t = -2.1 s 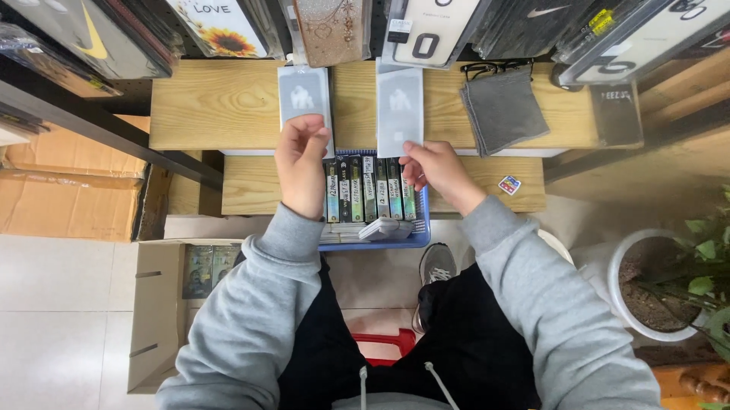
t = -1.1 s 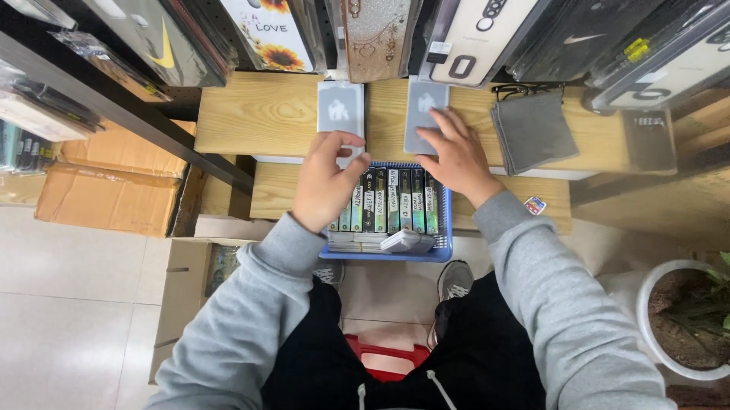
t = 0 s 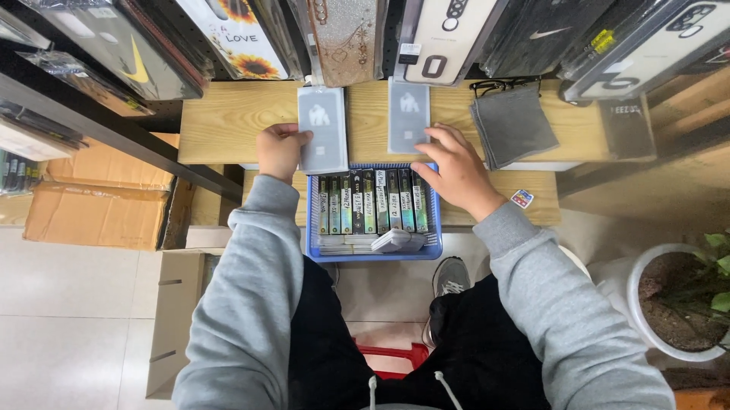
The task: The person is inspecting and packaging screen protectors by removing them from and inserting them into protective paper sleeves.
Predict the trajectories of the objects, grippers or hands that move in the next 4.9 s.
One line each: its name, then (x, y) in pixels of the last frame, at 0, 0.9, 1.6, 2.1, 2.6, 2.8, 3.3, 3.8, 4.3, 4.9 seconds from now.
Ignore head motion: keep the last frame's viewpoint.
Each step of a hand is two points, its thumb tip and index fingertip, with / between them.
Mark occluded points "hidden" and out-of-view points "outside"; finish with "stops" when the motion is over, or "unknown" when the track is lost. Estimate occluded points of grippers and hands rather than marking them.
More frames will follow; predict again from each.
white translucent paper sleeve: (321, 129) (403, 166) (391, 215) (391, 212) (385, 212) (411, 233) (424, 266) (422, 267) (401, 302) (376, 279)
black screen protector with gorilla logo: (321, 130) (402, 167) (391, 213) (389, 191) (380, 187) (415, 206) (445, 216) (490, 183) (415, 243) (396, 222)
left hand: (313, 134)/(302, 130) (373, 172)/(373, 172) (364, 173)/(428, 185) (367, 193)/(416, 199) (360, 183)/(415, 188) (391, 204)/(436, 215) (423, 231)/(461, 247) (422, 231)/(463, 246) (399, 201)/(441, 221) (370, 178)/(424, 194)
right hand: (415, 164)/(418, 149) (408, 203)/(404, 217) (392, 243)/(394, 256) (392, 244)/(386, 243) (439, 193)/(425, 195) (459, 186)/(425, 163) (498, 189)/(445, 167) (560, 133)/(510, 127) (476, 166)/(436, 158) (423, 217)/(412, 163)

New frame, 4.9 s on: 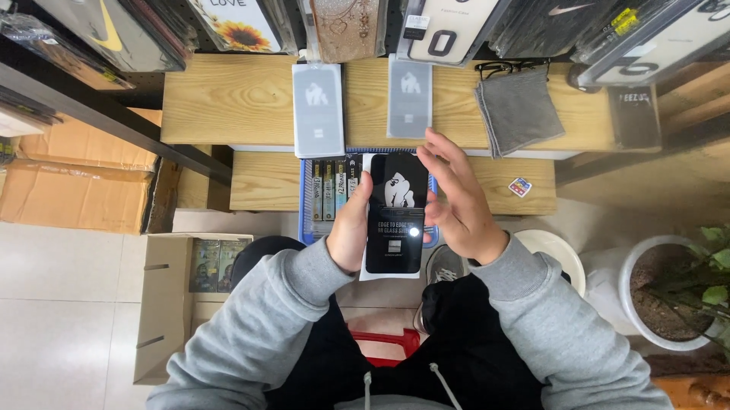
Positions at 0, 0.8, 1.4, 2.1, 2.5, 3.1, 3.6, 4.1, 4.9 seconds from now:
white translucent paper sleeve: (374, 274) (362, 262) (334, 148) (371, 166) (374, 168) (350, 157) (352, 158) (364, 167) (339, 151)
black screen protector with gorilla logo: (396, 214) (373, 197) (371, 193) (396, 218) (397, 220) (382, 206) (384, 208) (394, 216) (373, 197)
left hand: (370, 167)/(427, 184) (333, 153)/(394, 154) (327, 148)/(393, 154) (373, 181)/(416, 180) (380, 188)/(421, 188) (351, 161)/(410, 168) (351, 159)/(412, 167) (370, 176)/(419, 180) (331, 153)/(399, 166)
right hand: (426, 210)/(415, 151) (378, 283)/(355, 229) (374, 301)/(345, 257) (416, 230)/(392, 183) (426, 210)/(416, 155) (393, 263)/(378, 209) (389, 264)/(365, 216) (416, 223)/(402, 168) (370, 305)/(344, 258)

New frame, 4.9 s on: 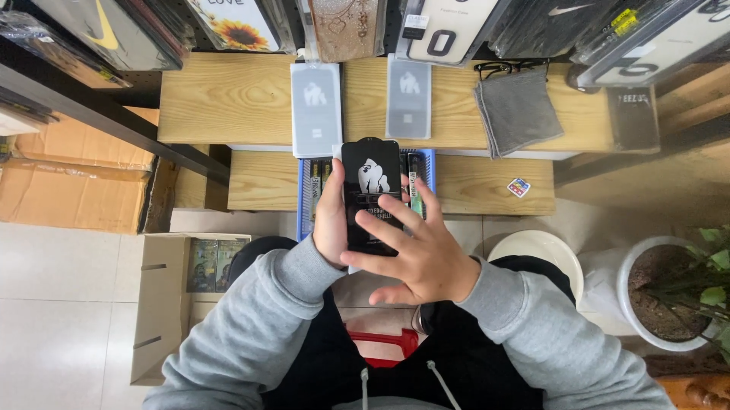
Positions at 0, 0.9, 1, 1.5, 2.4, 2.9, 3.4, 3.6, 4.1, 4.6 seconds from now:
white translucent paper sleeve: (338, 151) (376, 171) (383, 174) (387, 178) (356, 165) (326, 152) (285, 140) (274, 138) (345, 229) (358, 244)
black screen protector with gorilla logo: (372, 197) (394, 220) (398, 224) (399, 225) (391, 212) (370, 193) (336, 173) (327, 169) (351, 178) (344, 180)
left hand: (330, 154)/(399, 167) (374, 171)/(420, 181) (379, 179)/(423, 185) (387, 179)/(427, 201) (362, 172)/(409, 171) (335, 152)/(379, 154) (292, 147)/(358, 136) (281, 140)/(332, 121) (307, 145)/(329, 116) (295, 143)/(333, 115)
right hand: (368, 306)/(342, 259) (392, 252)/(370, 202) (399, 245)/(380, 191) (410, 226)/(400, 169) (414, 210)/(421, 145) (403, 242)/(393, 174) (399, 271)/(375, 209) (398, 278)/(374, 220) (386, 294)/(358, 246) (411, 283)/(386, 235)

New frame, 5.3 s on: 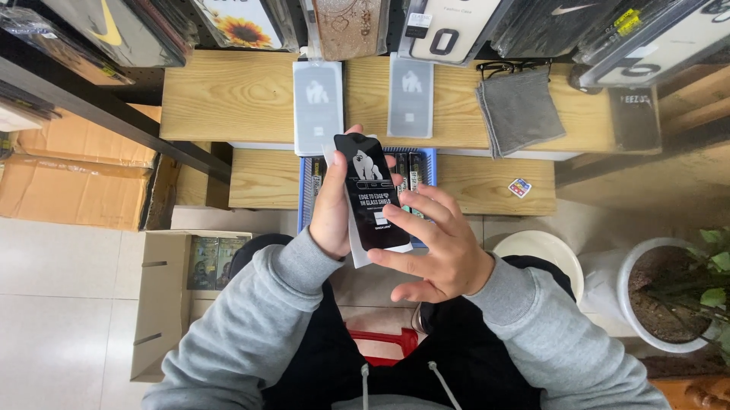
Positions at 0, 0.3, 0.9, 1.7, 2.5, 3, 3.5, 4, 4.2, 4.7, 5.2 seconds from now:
white translucent paper sleeve: (356, 241) (361, 222) (393, 209) (392, 193) (383, 193) stops
black screen protector with gorilla logo: (372, 191) (383, 196) (410, 224) (406, 201) (457, 185) (455, 187) (443, 175) (435, 181) (433, 186) (441, 179) (491, 143)
left hand: (336, 153)/(360, 130) (363, 164)/(372, 136) (427, 228)/(425, 161) (432, 225)/(394, 144) (381, 159)/(392, 180) (383, 170)/(385, 187) stops
right hand: (392, 303)/(369, 258) (393, 303)/(369, 256) (432, 239)/(408, 188) (417, 194)/(408, 156) (505, 155)/(436, 160) (495, 168)/(433, 152) (419, 202)/(468, 139) (405, 207)/(449, 159) (404, 208)/(450, 165) (412, 210)/(459, 169) (534, 153)/(520, 123)

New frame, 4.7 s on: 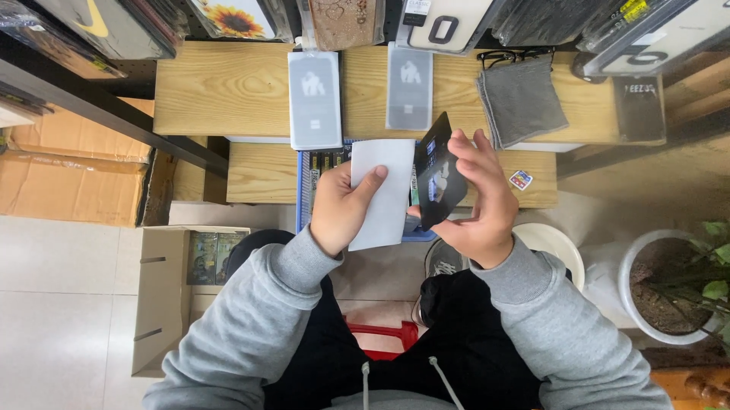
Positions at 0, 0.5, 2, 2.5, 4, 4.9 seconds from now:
white translucent paper sleeve: (381, 194) (380, 193) (395, 179) (393, 179) (391, 186) (384, 195)
black screen protector with gorilla logo: (439, 173) (491, 135) (489, 148) (484, 146) (397, 177) (384, 195)
left hand: (381, 169)/(379, 187) (378, 167)/(379, 184) (388, 178)/(387, 176) (379, 181)/(385, 173) (396, 183)/(390, 179) (388, 161)/(388, 169)
right hand: (409, 205)/(457, 163) (534, 146)/(521, 114) (549, 132)/(518, 116) (541, 130)/(517, 120) (421, 182)/(421, 159) (392, 237)/(387, 222)

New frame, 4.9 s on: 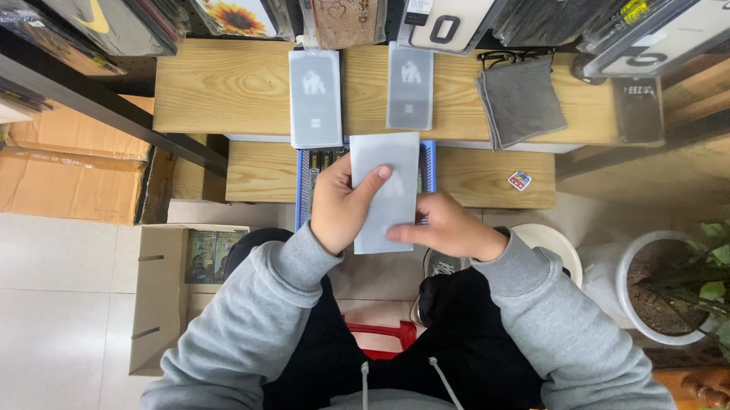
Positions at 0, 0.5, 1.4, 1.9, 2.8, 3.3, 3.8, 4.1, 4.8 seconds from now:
white translucent paper sleeve: (384, 194) (375, 191) (402, 227) (410, 219) (413, 213) (382, 197) (364, 193) (374, 180) (371, 173)
black screen protector with gorilla logo: (384, 194) (375, 193) (402, 229) (410, 221) (413, 216) (382, 199) (364, 196) (374, 182) (371, 177)
left hand: (389, 159)/(388, 168) (340, 148)/(357, 168) (395, 177)/(401, 197) (396, 177)/(402, 191) (416, 210)/(412, 218) (376, 160)/(383, 176) (323, 143)/(338, 160) (356, 161)/(379, 138) (334, 152)/(397, 150)
right hand: (392, 235)/(387, 221) (377, 245)/(376, 257) (405, 201)/(405, 220) (426, 178)/(422, 198) (441, 172)/(435, 183) (398, 205)/(400, 214) (377, 245)/(377, 261) (384, 235)/(380, 255) (353, 264)/(337, 237)

